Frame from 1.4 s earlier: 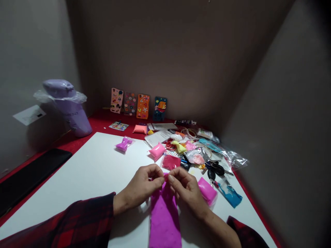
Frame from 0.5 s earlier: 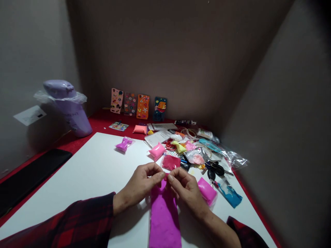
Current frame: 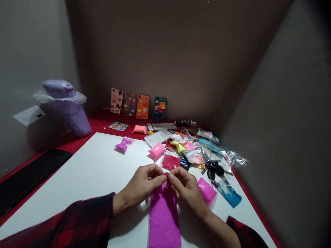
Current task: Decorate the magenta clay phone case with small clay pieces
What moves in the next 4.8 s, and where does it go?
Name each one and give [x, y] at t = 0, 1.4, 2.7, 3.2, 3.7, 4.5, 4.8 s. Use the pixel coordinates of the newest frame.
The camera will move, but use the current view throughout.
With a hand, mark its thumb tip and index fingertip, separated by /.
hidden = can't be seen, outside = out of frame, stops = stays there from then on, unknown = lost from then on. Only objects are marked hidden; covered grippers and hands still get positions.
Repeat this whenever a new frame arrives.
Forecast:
left hand: [168, 176]/[164, 179] [163, 176]/[170, 174] [166, 177]/[166, 180] [166, 177]/[165, 180] [164, 174]/[167, 175] stops

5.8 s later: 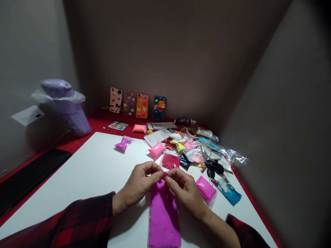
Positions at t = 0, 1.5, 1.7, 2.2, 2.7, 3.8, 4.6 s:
left hand: [166, 172]/[163, 177] [168, 176]/[162, 178] [168, 179]/[162, 181] [167, 176]/[162, 179] [167, 179]/[163, 181] [164, 175]/[168, 174] [160, 177]/[170, 175]

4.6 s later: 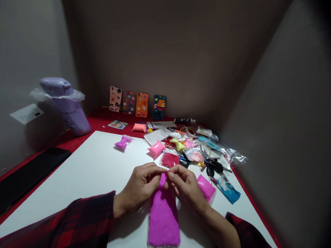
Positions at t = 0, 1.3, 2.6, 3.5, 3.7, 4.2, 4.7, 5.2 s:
left hand: [160, 176]/[170, 174] [165, 172]/[162, 175] [167, 171]/[162, 177] [166, 171]/[163, 175] [166, 169]/[164, 174] [165, 171]/[163, 173] [166, 172]/[163, 175] [166, 174]/[164, 174]

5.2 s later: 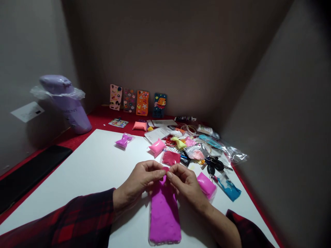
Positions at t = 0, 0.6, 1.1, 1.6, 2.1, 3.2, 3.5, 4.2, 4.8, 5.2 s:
right hand: [167, 173]/[169, 179] [167, 172]/[169, 177] [171, 173]/[168, 173] [170, 179]/[163, 166] [169, 181]/[162, 166] [173, 179]/[165, 171] [174, 181]/[164, 170] [175, 178]/[166, 165] stops

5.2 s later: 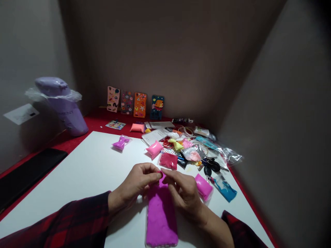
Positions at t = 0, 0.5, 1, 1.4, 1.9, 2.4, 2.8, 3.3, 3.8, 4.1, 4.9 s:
small red clay piece: [161, 174] [163, 173] [162, 173] [163, 174] [161, 176] [163, 174] [163, 174] [163, 174] [163, 175] [163, 175] [175, 165]
left hand: [165, 174]/[159, 178] [163, 172]/[161, 175] [163, 169]/[162, 172] [164, 170]/[161, 176] [163, 170]/[160, 175] [163, 170]/[159, 177] [164, 169]/[159, 177] [164, 172]/[159, 177] [166, 174]/[160, 178] [165, 174]/[160, 178] [153, 164]/[155, 167]
right hand: [170, 182]/[162, 169] [165, 178]/[164, 182] [164, 177]/[166, 183] [164, 176]/[165, 183] [164, 176]/[165, 184] [165, 174]/[167, 182] [166, 173]/[167, 182] [164, 175]/[166, 183] [165, 174]/[167, 181] [166, 173]/[167, 180] [175, 165]/[175, 172]

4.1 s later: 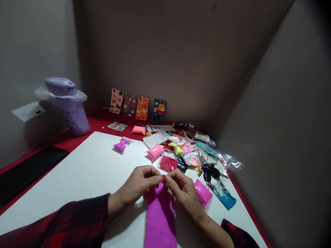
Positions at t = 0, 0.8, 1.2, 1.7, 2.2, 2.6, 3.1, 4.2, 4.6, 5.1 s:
small red clay piece: [163, 178] [176, 169] [176, 168] [172, 172] [177, 167] [178, 167] [174, 168] hidden hidden hidden
left hand: [166, 177]/[161, 181] [154, 167]/[156, 170] [153, 170]/[157, 170] [153, 166]/[155, 165] [155, 167]/[156, 166] [157, 168]/[157, 168] [156, 170]/[157, 169] [155, 168]/[153, 179] [155, 166]/[154, 174] [156, 172]/[157, 174]
right hand: [167, 176]/[167, 184] [175, 169]/[175, 176] [177, 167]/[175, 174] [171, 172]/[171, 179] [177, 167]/[176, 172] [178, 166]/[176, 170] [177, 167]/[176, 171] [180, 177]/[182, 192] [179, 189]/[181, 201] [192, 167]/[186, 169]

